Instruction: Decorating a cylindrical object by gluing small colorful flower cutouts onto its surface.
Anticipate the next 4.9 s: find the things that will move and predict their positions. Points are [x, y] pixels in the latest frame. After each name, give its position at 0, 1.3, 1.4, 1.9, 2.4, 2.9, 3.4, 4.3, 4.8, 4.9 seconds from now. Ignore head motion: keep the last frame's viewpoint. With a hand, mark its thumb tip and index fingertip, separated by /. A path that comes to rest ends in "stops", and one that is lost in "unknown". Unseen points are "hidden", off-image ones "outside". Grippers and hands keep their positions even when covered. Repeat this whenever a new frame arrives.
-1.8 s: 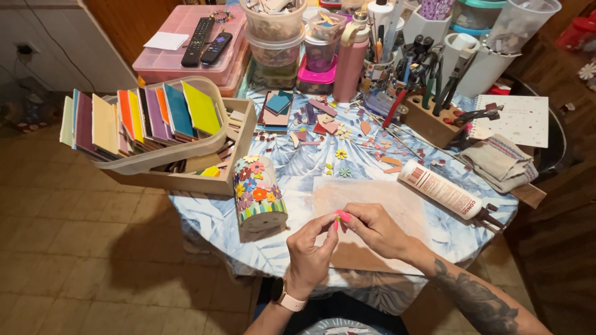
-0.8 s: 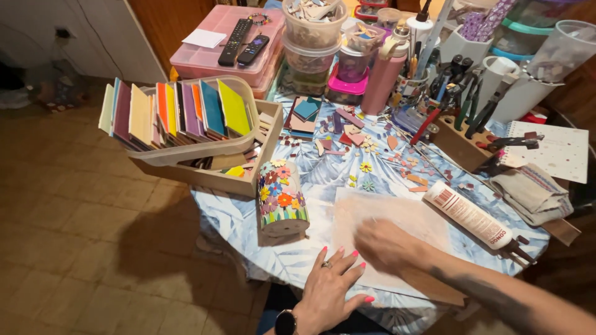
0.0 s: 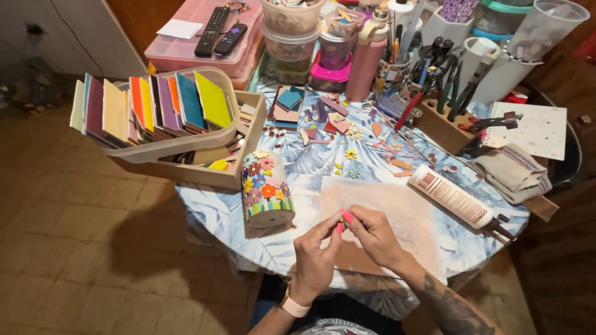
left hand: [341, 230]/[343, 211] [351, 275]/[345, 251] [352, 267]/[346, 242] [340, 226]/[344, 203] [341, 225]/[343, 208] [356, 279]/[354, 254] [354, 278]/[352, 253] [343, 221]/[346, 206] [359, 243]/[357, 218] [361, 264]/[355, 236]
right hand: [346, 217]/[344, 231] [392, 254]/[399, 250] [405, 239]/[412, 237] [345, 211]/[344, 222] [345, 214]/[343, 226] [388, 252]/[393, 254] [393, 253]/[396, 252] [350, 209]/[351, 224] [367, 225]/[370, 233] [384, 239]/[391, 242]

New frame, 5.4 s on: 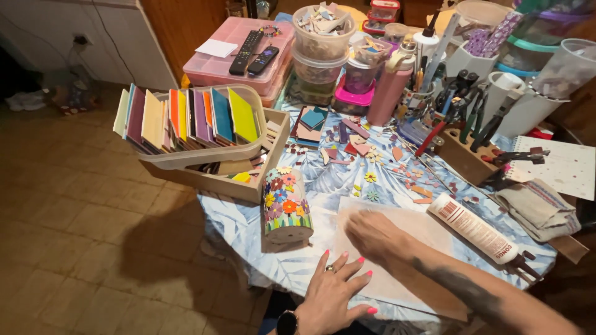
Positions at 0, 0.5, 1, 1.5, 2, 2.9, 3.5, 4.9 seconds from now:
white glue bottle: [474, 230] [474, 230] [474, 230] [474, 230] [474, 230] [474, 230] [466, 225] [534, 252]
small yellow-green cutout: hidden hidden hidden [382, 247] [383, 245] [391, 263] hidden [407, 276]
left hand: [373, 311]/[370, 277] [369, 320]/[369, 277] [385, 298]/[376, 257] [382, 257]/[386, 236] [384, 254]/[388, 235] [391, 268]/[393, 267] [379, 260]/[378, 257] [406, 276]/[396, 281]
right hand: [348, 234]/[358, 237] [342, 230]/[351, 233] [439, 264]/[442, 265] [388, 242]/[380, 255] [388, 244]/[384, 258] [400, 278]/[391, 256] [471, 240]/[487, 233] [494, 278]/[483, 238]

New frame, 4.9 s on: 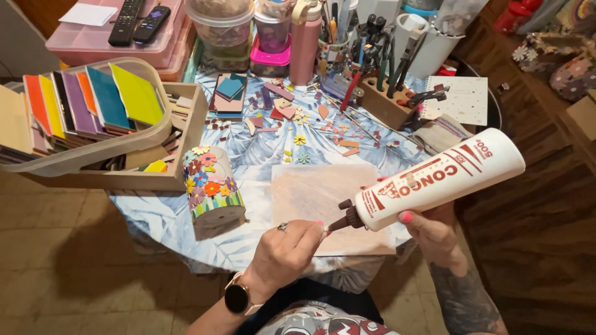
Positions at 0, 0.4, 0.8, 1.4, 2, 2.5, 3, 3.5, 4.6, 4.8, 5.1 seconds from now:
white glue bottle: [436, 180] [439, 181] [443, 189] [396, 165] [385, 171] stops
small yellow-green cutout: [325, 230] [326, 230] [326, 231] [324, 236] [284, 214] [227, 207] [204, 167] stops
left hand: [323, 230]/[316, 236] [323, 229]/[316, 240] [321, 229]/[317, 237] [324, 239]/[320, 242] [275, 219]/[275, 236] [229, 208]/[236, 220] [170, 190]/[199, 199] [179, 182]/[187, 171] [194, 180]/[195, 167] stops
right hand: [404, 211]/[395, 177] [402, 216]/[418, 173] [401, 227]/[419, 180] [387, 201]/[398, 166] [298, 220]/[287, 210] [228, 204]/[222, 198] [212, 164]/[210, 164] [212, 164]/[208, 162] [225, 167]/[214, 164] [221, 166]/[210, 161] [219, 166]/[207, 162]

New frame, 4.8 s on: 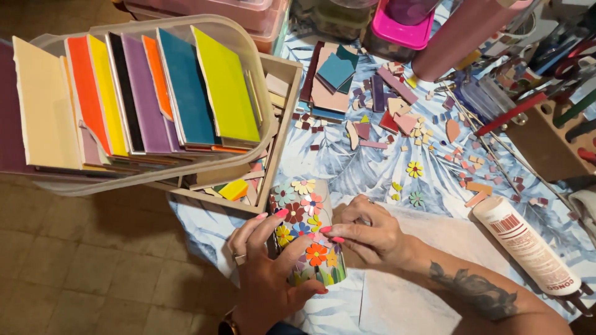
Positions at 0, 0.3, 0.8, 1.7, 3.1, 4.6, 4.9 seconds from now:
left hand: [324, 290]/[310, 239] [324, 293]/[310, 241] [323, 295]/[307, 239] [323, 297]/[307, 241] [324, 295]/[307, 238] [325, 322]/[300, 292] [329, 320]/outside
right hand: [340, 234]/[327, 226] [338, 236]/[323, 228] [337, 239]/[323, 229] [340, 233]/[328, 225] [334, 236]/[321, 227] [399, 236]/[391, 229] [440, 292]/[425, 286]

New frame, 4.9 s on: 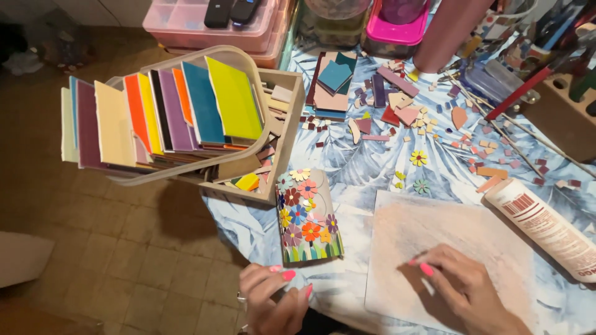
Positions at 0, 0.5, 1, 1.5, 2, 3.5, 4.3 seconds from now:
small yellow-green cutout: [399, 175] [399, 175] [399, 175] [399, 175] [394, 179] [415, 294] hidden
left hand: [309, 284]/[296, 298] [353, 308]/[339, 323] [375, 317]/[386, 321] [362, 320]/[373, 314] [347, 319]/[360, 308] outside/[430, 321] outside
right hand: [427, 270]/[414, 266] [466, 259]/[455, 248] [425, 192]/[420, 184] [416, 179]/[408, 173] [396, 190]/[393, 184] [424, 303]/[428, 285] outside

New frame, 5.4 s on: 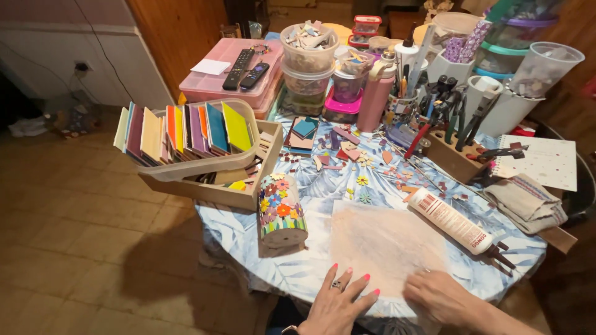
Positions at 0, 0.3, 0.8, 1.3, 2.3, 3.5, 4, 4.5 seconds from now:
left hand: [366, 327]/[376, 294] outside/[376, 293] [378, 326]/[373, 282] [355, 257]/[360, 237] [367, 323]/[368, 291] [368, 280]/[361, 284] [369, 285]/[367, 282] outside/[373, 298]
right hand: [399, 295]/[408, 297] [340, 235]/[349, 241] [429, 271]/[442, 276] [364, 246]/[368, 260] [350, 244]/[359, 250] [371, 274]/[380, 281] [373, 277]/[379, 284] [357, 267]/[364, 269]

